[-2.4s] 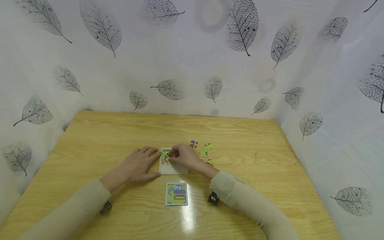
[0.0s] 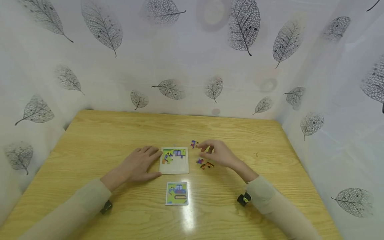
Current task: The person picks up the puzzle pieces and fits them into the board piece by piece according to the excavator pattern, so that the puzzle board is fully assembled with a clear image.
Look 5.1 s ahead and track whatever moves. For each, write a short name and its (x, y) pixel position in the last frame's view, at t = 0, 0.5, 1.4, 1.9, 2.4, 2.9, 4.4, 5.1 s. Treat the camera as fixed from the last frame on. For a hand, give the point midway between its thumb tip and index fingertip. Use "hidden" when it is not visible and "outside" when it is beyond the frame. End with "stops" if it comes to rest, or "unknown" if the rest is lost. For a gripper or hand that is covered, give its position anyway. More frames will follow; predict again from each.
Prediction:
purple, green and red puzzle piece: (201, 163) (201, 163) (200, 162) (200, 162) (196, 160) (183, 161) (174, 160) (173, 160)
right hand: (199, 153) (201, 161) (199, 163) (200, 160) (197, 158) (183, 157) (174, 156) (173, 159)

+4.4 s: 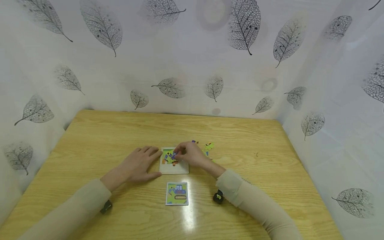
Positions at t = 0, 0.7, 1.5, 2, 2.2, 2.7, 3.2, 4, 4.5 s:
right hand: (174, 156) (173, 159) (173, 159) (185, 152) (191, 146) (194, 144) stops

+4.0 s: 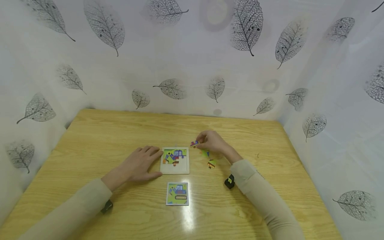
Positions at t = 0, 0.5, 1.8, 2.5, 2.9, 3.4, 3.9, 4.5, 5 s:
purple and red puzzle piece: (195, 144) (194, 143) (185, 159) (182, 158) stops
right hand: (196, 144) (198, 143) (188, 159) (184, 159) (183, 161) (183, 161) stops

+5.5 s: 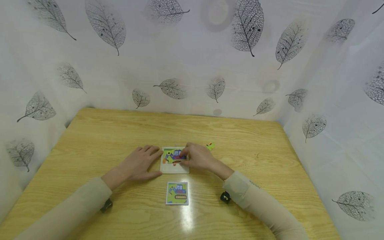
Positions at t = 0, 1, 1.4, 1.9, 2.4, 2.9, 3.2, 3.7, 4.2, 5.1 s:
green and blue corner puzzle piece: hidden hidden (206, 153) (206, 153) (205, 154) (201, 154) (201, 153) (199, 155) stops
right hand: (180, 161) (189, 158) (206, 152) (211, 155) (205, 154) (200, 155) (200, 154) (200, 156) (198, 156) (197, 157)

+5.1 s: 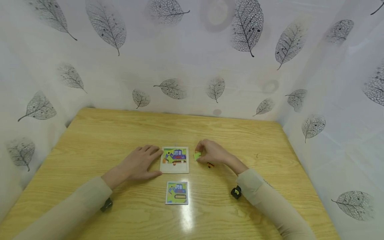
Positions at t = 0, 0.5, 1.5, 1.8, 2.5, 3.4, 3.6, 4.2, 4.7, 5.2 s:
green and blue corner puzzle piece: (197, 156) (197, 158) (172, 164) (166, 166) stops
right hand: (197, 157) (198, 155) (172, 161) (168, 163) (167, 163) stops

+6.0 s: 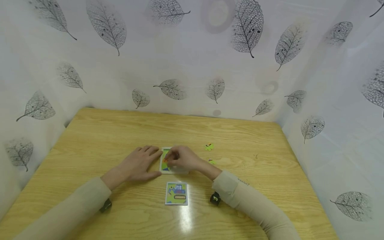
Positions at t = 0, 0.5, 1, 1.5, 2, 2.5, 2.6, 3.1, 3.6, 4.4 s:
right hand: (166, 163) (166, 164) (165, 167) (165, 169) (165, 168) (165, 168) (165, 168) (165, 168) (166, 165) (187, 157)

